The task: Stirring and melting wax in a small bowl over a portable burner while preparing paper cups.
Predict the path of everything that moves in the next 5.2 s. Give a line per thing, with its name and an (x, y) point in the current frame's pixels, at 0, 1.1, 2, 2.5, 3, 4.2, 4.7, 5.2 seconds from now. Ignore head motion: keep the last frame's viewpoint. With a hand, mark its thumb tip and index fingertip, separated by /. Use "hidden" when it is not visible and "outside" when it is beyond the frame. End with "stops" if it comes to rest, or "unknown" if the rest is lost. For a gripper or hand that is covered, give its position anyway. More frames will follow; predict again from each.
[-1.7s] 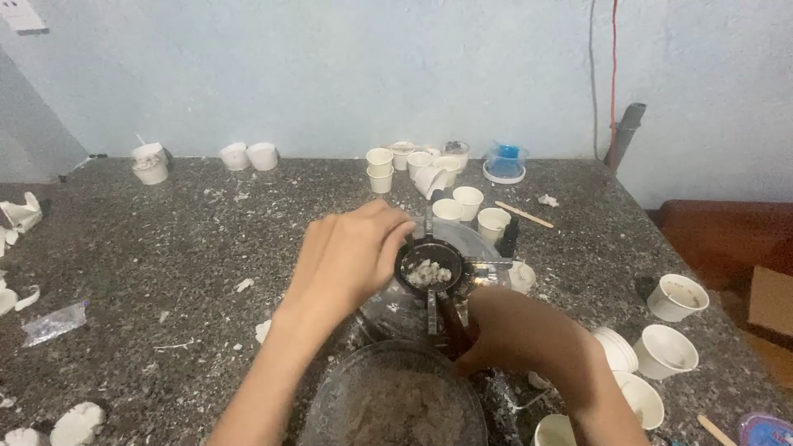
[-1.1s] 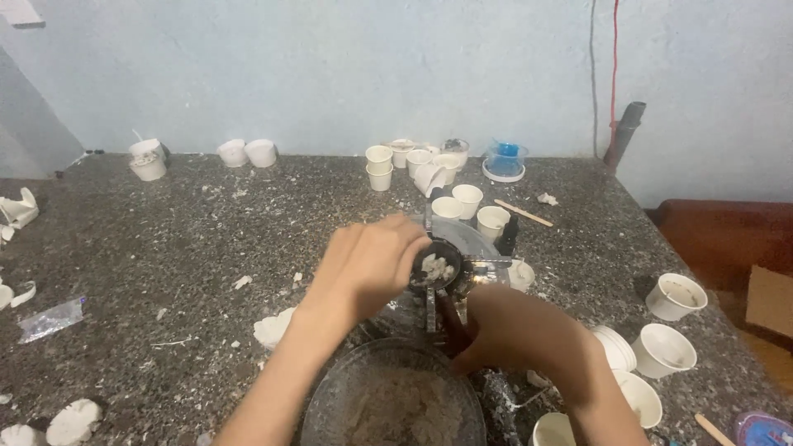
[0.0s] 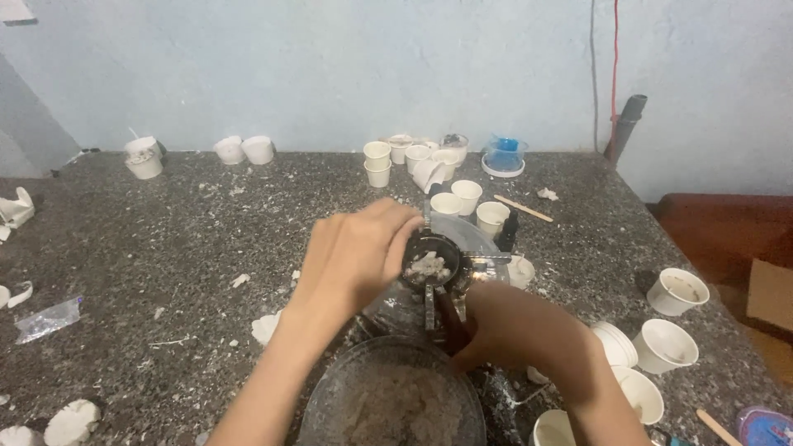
thin metal stirring tool: hidden hidden hidden hidden hidden (401, 227) (408, 235) (425, 246)
small black melting pot with wooden handle: (430, 263) (431, 263) (436, 270) (437, 268) (435, 261) hidden hidden (430, 242)
left hand: (415, 218)/(423, 222) (419, 224)/(419, 233) (422, 238)/(419, 254) (429, 232)/(431, 242) (423, 230)/(427, 237) (394, 219)/(398, 217) (397, 235)/(403, 223) (409, 244)/(418, 253)
right hand: (461, 367)/(470, 362) (459, 371)/(486, 362) (464, 377)/(469, 354) (458, 375)/(480, 352) (465, 362)/(466, 351) unknown

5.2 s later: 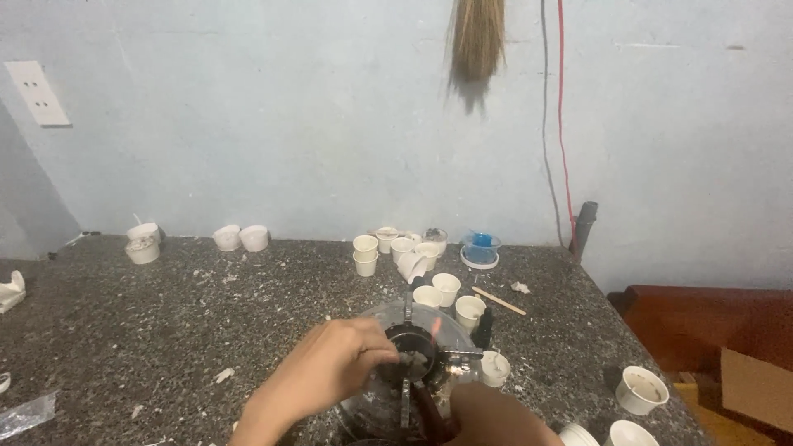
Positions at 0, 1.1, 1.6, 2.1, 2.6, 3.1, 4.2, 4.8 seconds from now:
thin metal stirring tool: (404, 359) (389, 333) (391, 338) (395, 358) (388, 350) (393, 345) (398, 343) (403, 342)
left hand: (390, 358)/(398, 364) (379, 329)/(388, 321) (382, 339)/(388, 329) (405, 356)/(417, 362) (392, 355)/(403, 350) (385, 341)/(398, 334) (389, 332)/(399, 328) (382, 336)/(403, 336)
right hand: outside/(434, 431) outside/(432, 438) outside/(435, 435) outside outside/(443, 435) outside/(436, 427) outside/(440, 428) outside/(444, 445)

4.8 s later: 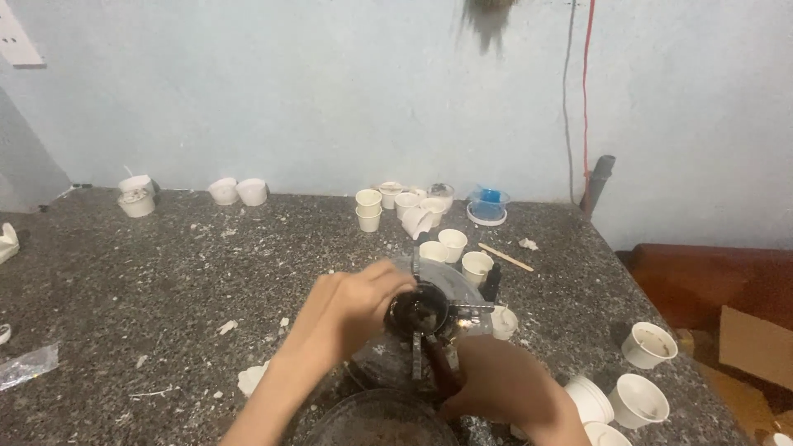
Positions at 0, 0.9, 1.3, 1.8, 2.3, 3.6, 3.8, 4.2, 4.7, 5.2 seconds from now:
left hand: (390, 288)/(412, 289) (398, 283)/(406, 279) (402, 281)/(411, 285) (404, 283)/(406, 277) (397, 274)/(404, 275) (406, 285)/(416, 288) (405, 288)/(414, 293) (411, 289)/(421, 295) (400, 287)/(415, 315) (421, 293)/(431, 293)
right hand: (448, 414)/(452, 396) (448, 413)/(454, 382) (448, 413)/(451, 388) (447, 418)/(439, 385) (448, 414)/(443, 380) (446, 411)/(453, 379) (449, 411)/(455, 390) (450, 410)/(460, 384) (451, 410)/(459, 389) (442, 416)/(460, 377)

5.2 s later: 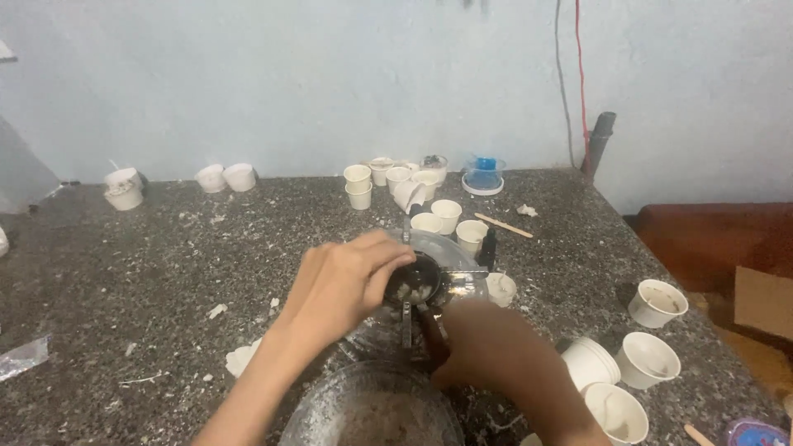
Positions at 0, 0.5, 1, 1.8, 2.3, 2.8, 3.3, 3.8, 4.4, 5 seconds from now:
thin metal stirring tool: (408, 268) (385, 241) (396, 269) (395, 266) (392, 273) (397, 279) (403, 281) (395, 270) (400, 277) (389, 265)
left hand: (404, 255)/(415, 256) (377, 229)/(392, 226) (400, 255)/(404, 275) (397, 258)/(401, 260) (391, 270)/(395, 275) (398, 272)/(404, 275) (406, 271)/(407, 276) (396, 262)/(401, 259) (401, 265)/(406, 261) (390, 257)/(397, 248)
right hand: (437, 386)/(455, 346) (437, 394)/(453, 357) (432, 388)/(452, 365) (432, 394)/(453, 359) (435, 395)/(436, 351) (434, 393)/(449, 367) (434, 394)/(452, 365) (434, 392)/(447, 360) (437, 393)/(449, 362) (434, 397)/(454, 364)

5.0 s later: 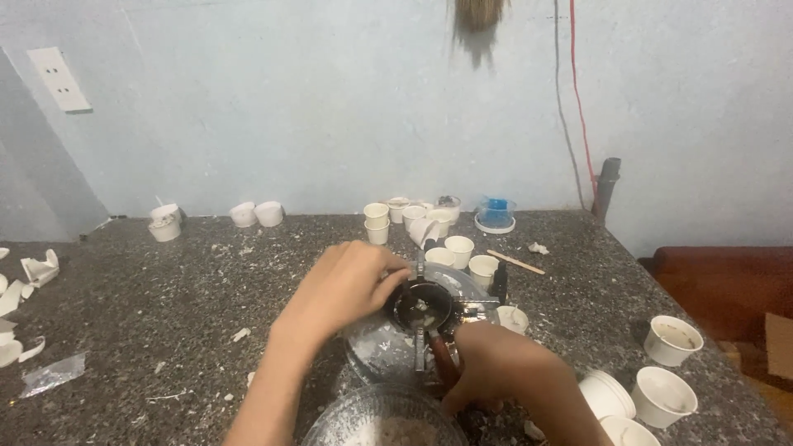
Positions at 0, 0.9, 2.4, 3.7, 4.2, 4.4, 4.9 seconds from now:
left hand: (407, 279)/(414, 272) (412, 272)/(416, 270) (419, 277)/(423, 272) (403, 264)/(407, 262) (424, 279)/(430, 277) (407, 274)/(412, 272) (406, 266)/(411, 264)

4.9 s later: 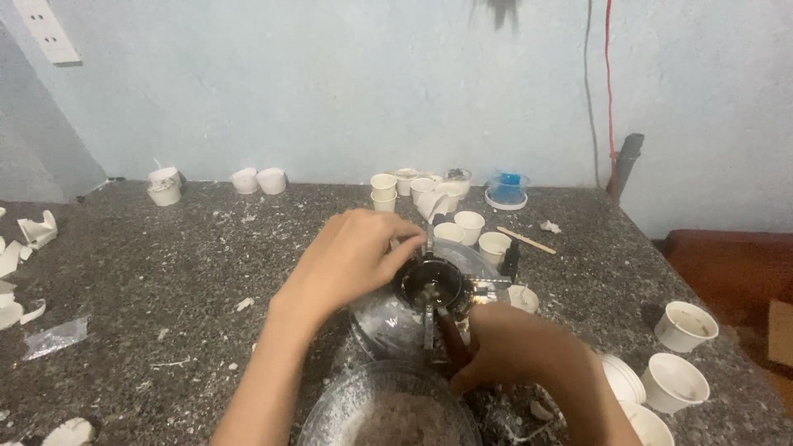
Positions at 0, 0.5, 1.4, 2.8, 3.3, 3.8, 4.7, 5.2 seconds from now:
thin metal stirring tool: (418, 258) (402, 239) (429, 240) hidden hidden hidden hidden hidden
small black melting pot with wooden handle: (432, 285) (431, 276) (439, 270) (422, 276) stops
left hand: (422, 243)/(426, 241) (401, 229)/(412, 222) (418, 234)/(416, 257) (401, 213)/(380, 252) (396, 219)/(377, 260) (414, 227)/(407, 249) (405, 231)/(391, 268) (407, 225)/(394, 263)
right hand: (460, 394)/(469, 366) (460, 384)/(467, 358) (464, 383)/(480, 366) (457, 380)/(469, 386) (455, 381)/(469, 379) (454, 383)/(470, 381) (456, 386)/(480, 381) (456, 386)/(485, 377)

